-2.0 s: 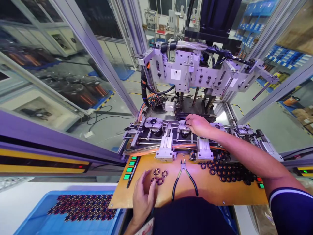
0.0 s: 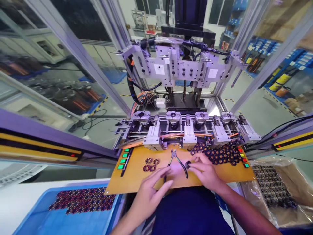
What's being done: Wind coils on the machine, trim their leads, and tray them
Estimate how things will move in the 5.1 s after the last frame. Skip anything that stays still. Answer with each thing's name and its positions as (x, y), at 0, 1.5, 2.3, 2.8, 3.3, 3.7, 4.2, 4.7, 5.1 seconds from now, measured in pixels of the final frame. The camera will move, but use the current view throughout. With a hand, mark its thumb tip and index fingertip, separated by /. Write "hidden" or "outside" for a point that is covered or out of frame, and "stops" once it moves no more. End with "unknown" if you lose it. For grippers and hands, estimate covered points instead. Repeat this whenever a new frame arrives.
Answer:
unwound black stator core: (188, 164) (202, 113) stops
left hand: (171, 182)/(172, 169) (139, 170)/(131, 162) (141, 169)/(134, 161) unknown
right hand: (191, 167)/(189, 169) (204, 115)/(201, 116) (210, 120)/(200, 117) (228, 140)/(225, 127) (228, 178)/(226, 166) (225, 180)/(221, 167) (226, 179)/(219, 168) (218, 172)/(212, 164) (213, 165)/(210, 164)

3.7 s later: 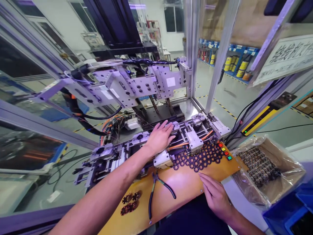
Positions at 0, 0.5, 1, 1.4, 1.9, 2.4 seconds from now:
unwound black stator core: hidden hidden hidden (197, 168) (158, 199) (152, 194)
left hand: (173, 135)/(174, 127) (173, 136)/(174, 126) (169, 149)/(164, 130) (143, 214)/(141, 198) (160, 204)/(162, 188) (153, 201)/(155, 189)
right hand: (207, 185)/(198, 176) (207, 185)/(197, 177) (200, 179)/(192, 174) (197, 171)/(194, 172) (163, 204)/(155, 206) (153, 199)/(151, 199)

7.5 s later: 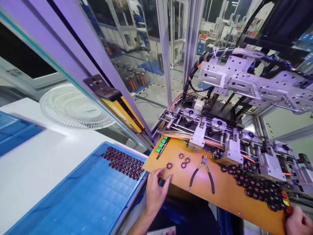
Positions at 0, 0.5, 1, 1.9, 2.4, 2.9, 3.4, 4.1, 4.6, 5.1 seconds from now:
stator wound with red wire: (169, 166) (163, 177) outside outside outside outside outside outside outside outside
left hand: (169, 175)/(163, 169) (167, 179)/(155, 171) outside outside outside outside outside outside outside outside

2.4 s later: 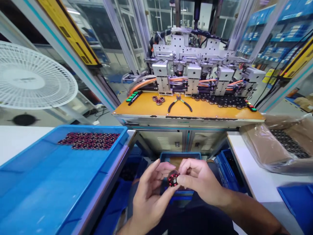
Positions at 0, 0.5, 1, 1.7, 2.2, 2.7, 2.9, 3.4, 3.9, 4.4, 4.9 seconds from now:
stator wound with red wire: (174, 179) (178, 182) (180, 182) (184, 193) (190, 208) (184, 201) (184, 202) (181, 206) (180, 209) (180, 214) (183, 206)
left hand: (173, 183)/(157, 161) (174, 191)/(163, 165) (177, 192)/(180, 176) (184, 200)/(184, 187) (187, 217)/(191, 197) (182, 211)/(185, 196) (182, 212)/(185, 196) (179, 224)/(180, 200) (183, 230)/(184, 202) outside/(183, 204) (184, 226)/(188, 199)
right hand: (176, 180)/(182, 180) (181, 184)/(186, 182) (183, 184)/(190, 183) (190, 193)/(197, 193) (181, 199)/(187, 198) (187, 199)/(191, 195) (189, 198)/(188, 201) (187, 202)/(187, 208) (191, 209)/(193, 216) (187, 220)/(185, 210) (192, 205)/(190, 205)

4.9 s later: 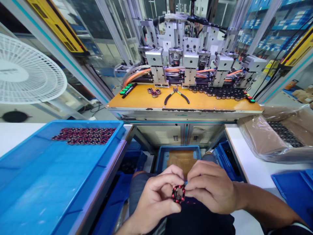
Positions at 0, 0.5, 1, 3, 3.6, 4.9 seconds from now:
stator wound with red wire: (179, 194) (181, 183) (178, 192) (173, 182) (174, 188) (182, 172)
left hand: (180, 212)/(184, 187) (179, 192)/(182, 181) (164, 229)/(159, 207) (169, 197)/(171, 182) (168, 192)/(178, 184) (163, 164)/(165, 161)
right hand: (188, 192)/(186, 193) (190, 183)/(188, 188) (192, 184)/(187, 192) (185, 183)/(181, 182) (183, 187)/(177, 194) (182, 181)/(183, 170)

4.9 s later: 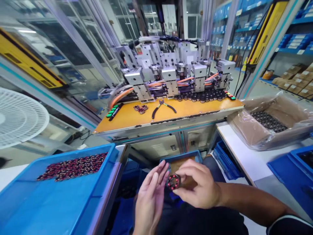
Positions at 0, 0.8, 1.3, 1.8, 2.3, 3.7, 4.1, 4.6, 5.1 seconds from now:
stator wound with red wire: (173, 182) (173, 185) (175, 185) (171, 196) (153, 194) (148, 197) (151, 197) (155, 196) (155, 196)
wire cutters with black and green handles: (163, 106) (163, 106) (163, 106) (163, 106) (163, 106) (181, 202) (182, 202) (186, 193) (188, 203)
left hand: (157, 179)/(159, 174) (175, 193)/(175, 180) (176, 192)/(176, 182) (171, 200)/(175, 191) (151, 206)/(155, 202) (145, 206)/(146, 200) (148, 206)/(150, 201) (153, 204)/(154, 202) (153, 212)/(128, 217)
right hand: (174, 191)/(174, 180) (179, 190)/(174, 192) (181, 185)/(182, 188) (179, 192)/(183, 189) (153, 116)/(159, 107) (191, 223)/(169, 195) (189, 219)/(169, 196) (191, 210)/(174, 191) (203, 233)/(174, 202)

